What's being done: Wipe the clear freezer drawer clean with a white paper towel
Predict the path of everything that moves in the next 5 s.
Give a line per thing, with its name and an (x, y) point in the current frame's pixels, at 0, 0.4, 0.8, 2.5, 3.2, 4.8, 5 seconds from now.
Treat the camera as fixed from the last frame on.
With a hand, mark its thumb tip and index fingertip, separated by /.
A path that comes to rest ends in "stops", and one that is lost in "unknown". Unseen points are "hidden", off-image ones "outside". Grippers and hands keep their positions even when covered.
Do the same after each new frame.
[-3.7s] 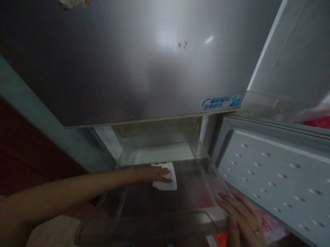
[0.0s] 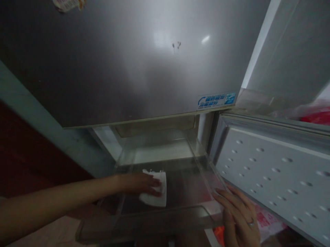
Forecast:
white paper towel: (155, 189) (156, 182) (161, 152) (170, 186) (169, 148) (173, 173) (176, 191)
left hand: (146, 191)/(160, 195) (150, 184)/(162, 190) (165, 160)/(161, 158) (164, 191)/(177, 194) (166, 151)/(174, 150) (169, 183)/(180, 185) (170, 199)/(182, 206)

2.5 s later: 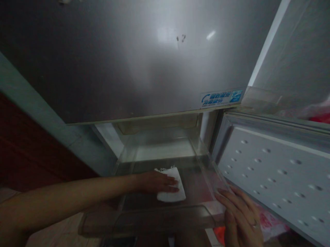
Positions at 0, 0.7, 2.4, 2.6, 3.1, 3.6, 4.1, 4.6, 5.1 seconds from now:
white paper towel: (171, 185) (170, 147) (175, 171) (177, 189) (171, 151) (173, 162) (176, 176) (173, 149) (176, 190)
left hand: (165, 189)/(178, 193) (168, 149)/(176, 149) (170, 182)/(181, 183) (171, 197)/(182, 205) (167, 153)/(177, 155) (167, 166)/(179, 167) (172, 178)/(182, 183) (169, 151)/(177, 150) (173, 199)/(183, 199)

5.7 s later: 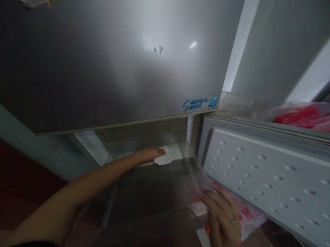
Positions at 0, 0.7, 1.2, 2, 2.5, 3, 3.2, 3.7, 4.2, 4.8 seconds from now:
white paper towel: (164, 196) (164, 196) (162, 168) (161, 194) (161, 167) (160, 163) (162, 196) (162, 183) (162, 172) (162, 172)

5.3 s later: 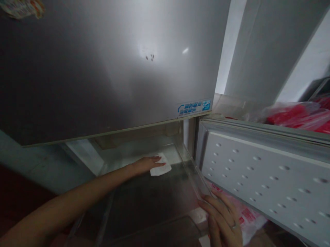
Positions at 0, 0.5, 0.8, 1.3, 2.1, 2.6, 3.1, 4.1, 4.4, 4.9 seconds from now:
white paper towel: (160, 165) (161, 202) (159, 165) (160, 173) (173, 202) (169, 173) (168, 155) (166, 162) (166, 156) (173, 197)
left hand: (153, 165)/(166, 165) (157, 203)/(170, 208) (155, 166)/(165, 166) (154, 174)/(166, 173) (172, 210)/(183, 212) (165, 174)/(176, 176) (163, 155)/(172, 153) (161, 163)/(172, 164) (163, 156)/(172, 155) (169, 201)/(181, 202)

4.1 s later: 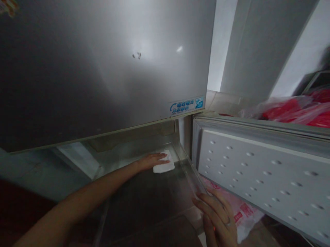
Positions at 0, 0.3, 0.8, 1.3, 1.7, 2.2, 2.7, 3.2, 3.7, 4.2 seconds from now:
white paper towel: (163, 162) (163, 155) (171, 197) (166, 171) (163, 157) (171, 200) (161, 155) (167, 182) (165, 172) (165, 157)
left hand: (159, 163)/(169, 163) (161, 156)/(169, 154) (166, 201)/(178, 201) (165, 176)/(171, 171) (165, 166)/(168, 158) (167, 205)/(178, 209) (165, 164)/(164, 159) (166, 187)/(173, 182) (162, 172)/(172, 173) (160, 158)/(169, 157)

